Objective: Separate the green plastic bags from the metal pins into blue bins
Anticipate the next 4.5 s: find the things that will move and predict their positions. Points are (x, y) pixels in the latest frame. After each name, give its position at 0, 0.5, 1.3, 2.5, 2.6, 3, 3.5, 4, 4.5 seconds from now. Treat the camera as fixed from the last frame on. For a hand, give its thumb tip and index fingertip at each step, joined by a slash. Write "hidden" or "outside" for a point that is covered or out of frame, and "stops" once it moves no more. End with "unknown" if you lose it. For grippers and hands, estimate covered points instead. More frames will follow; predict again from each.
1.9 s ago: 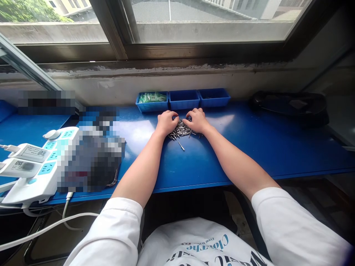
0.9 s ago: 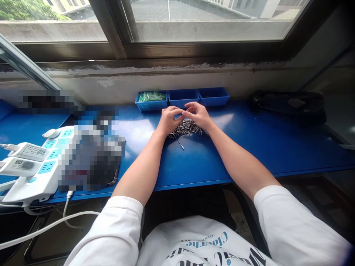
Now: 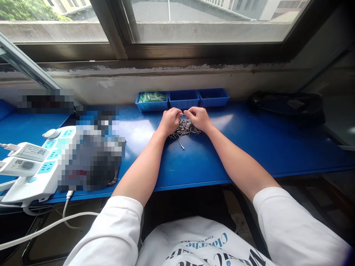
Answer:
metal pin: (183, 114) (188, 106) hidden hidden hidden hidden hidden hidden hidden
metal pin: hidden hidden hidden hidden hidden (184, 114) (183, 113) (189, 102) (193, 96)
left hand: (181, 114)/(182, 116) (174, 109)/(176, 107) (176, 115)/(177, 114) (181, 117)/(181, 121) (181, 116)/(181, 118) (184, 117)/(185, 117) (183, 113)/(183, 117) (176, 109)/(176, 112) (178, 112)/(178, 115)
right hand: (183, 111)/(186, 117) (187, 108)/(187, 105) (184, 108)/(186, 102) (184, 120)/(184, 121) (185, 118)/(184, 119) (185, 115)/(184, 114) (183, 111)/(185, 117) (187, 107)/(188, 103) (187, 111)/(191, 97)

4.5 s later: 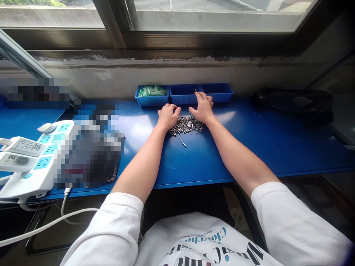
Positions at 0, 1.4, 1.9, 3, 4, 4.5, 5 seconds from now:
metal pin: hidden hidden hidden (188, 108) (215, 88) hidden hidden
left hand: (179, 108)/(179, 111) (181, 112)/(180, 113) (181, 112)/(180, 114) (186, 111)/(186, 109) (177, 111)/(177, 106) (178, 113)/(178, 109) (182, 115)/(182, 115)
right hand: (189, 107)/(193, 92) (183, 118)/(184, 118) (182, 121)/(182, 119) (190, 102)/(194, 116) (208, 100)/(213, 91) (204, 104)/(208, 92) (184, 117)/(185, 117)

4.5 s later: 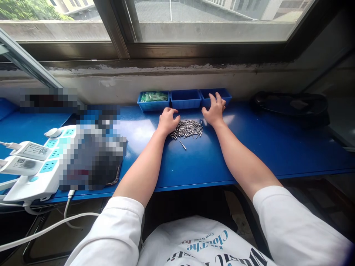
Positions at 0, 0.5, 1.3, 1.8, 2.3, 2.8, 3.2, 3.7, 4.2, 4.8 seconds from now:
metal pin: hidden hidden hidden hidden (187, 115) (188, 113) (187, 107) (218, 92) hidden hidden
left hand: (179, 117)/(179, 113) (182, 119)/(183, 119) (182, 119)/(185, 119) (181, 119)/(184, 119) (185, 118)/(187, 117) (185, 114)/(185, 116) (183, 113)/(182, 110) (179, 115)/(179, 115) (179, 117)/(180, 116) (181, 119)/(183, 119)
right hand: (204, 108)/(208, 97) (185, 121)/(185, 120) (185, 120)/(186, 122) (186, 126)/(185, 124) (187, 113)/(188, 118) (190, 106)/(190, 116) (192, 105)/(191, 108) (205, 107)/(213, 95) (204, 107)/(211, 97) (183, 122)/(184, 121)

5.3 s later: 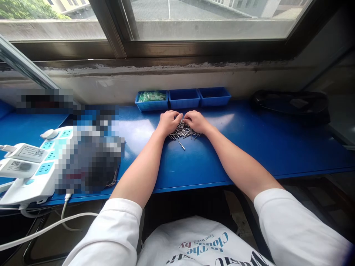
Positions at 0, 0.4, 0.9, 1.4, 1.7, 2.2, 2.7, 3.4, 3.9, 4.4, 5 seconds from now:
metal pin: hidden (186, 111) (185, 111) (185, 108) (213, 90) hidden hidden hidden hidden hidden hidden
left hand: (181, 115)/(182, 118) (184, 114)/(184, 114) (182, 111)/(182, 115) (179, 108)/(180, 113) (176, 110)/(175, 112) (177, 116)/(178, 117) (180, 118)/(180, 117) (181, 120)/(182, 120) (184, 117)/(185, 115) (183, 114)/(184, 117) (176, 115)/(176, 113)
right hand: (183, 120)/(184, 123) (186, 109)/(188, 113) (186, 107)/(189, 115) (194, 105)/(192, 107) (207, 102)/(210, 95) (207, 106)/(214, 95) (190, 113)/(190, 109) (184, 121)/(184, 122) (187, 108)/(187, 112) (186, 111)/(186, 110) (189, 105)/(199, 93)

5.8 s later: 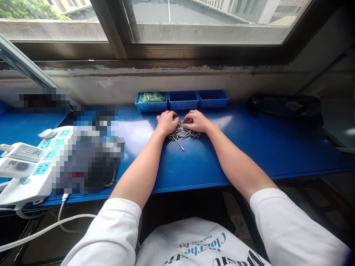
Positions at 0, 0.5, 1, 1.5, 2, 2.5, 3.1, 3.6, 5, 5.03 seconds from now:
metal pin: hidden hidden (185, 115) (185, 112) (202, 94) hidden hidden hidden hidden hidden
right hand: (184, 126)/(184, 122) (183, 123)/(183, 124) (184, 113)/(186, 117) (188, 108)/(187, 114) (198, 107)/(202, 97) (204, 110)/(213, 97) (182, 124)/(183, 120) (183, 121)/(182, 122) (195, 110)/(197, 98) (195, 110)/(197, 97)

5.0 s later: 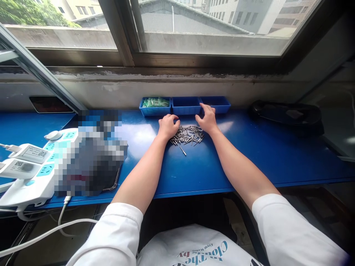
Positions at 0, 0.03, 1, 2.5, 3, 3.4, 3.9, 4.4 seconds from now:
metal pin: hidden hidden hidden (187, 120) (187, 121) (188, 116) (197, 98) hidden
left hand: (178, 121)/(179, 120) (178, 121)/(179, 120) (180, 122)/(180, 122) (184, 122)/(187, 119) (186, 122)/(187, 123) (183, 119)/(182, 117) (177, 120)/(178, 118) (177, 120)/(179, 120)
right hand: (197, 116)/(199, 104) (197, 116)/(199, 103) (194, 120)/(196, 105) (187, 122)/(187, 120) (187, 119)/(188, 121) (192, 116)/(191, 117) (190, 115)/(193, 102) (191, 113)/(194, 104)

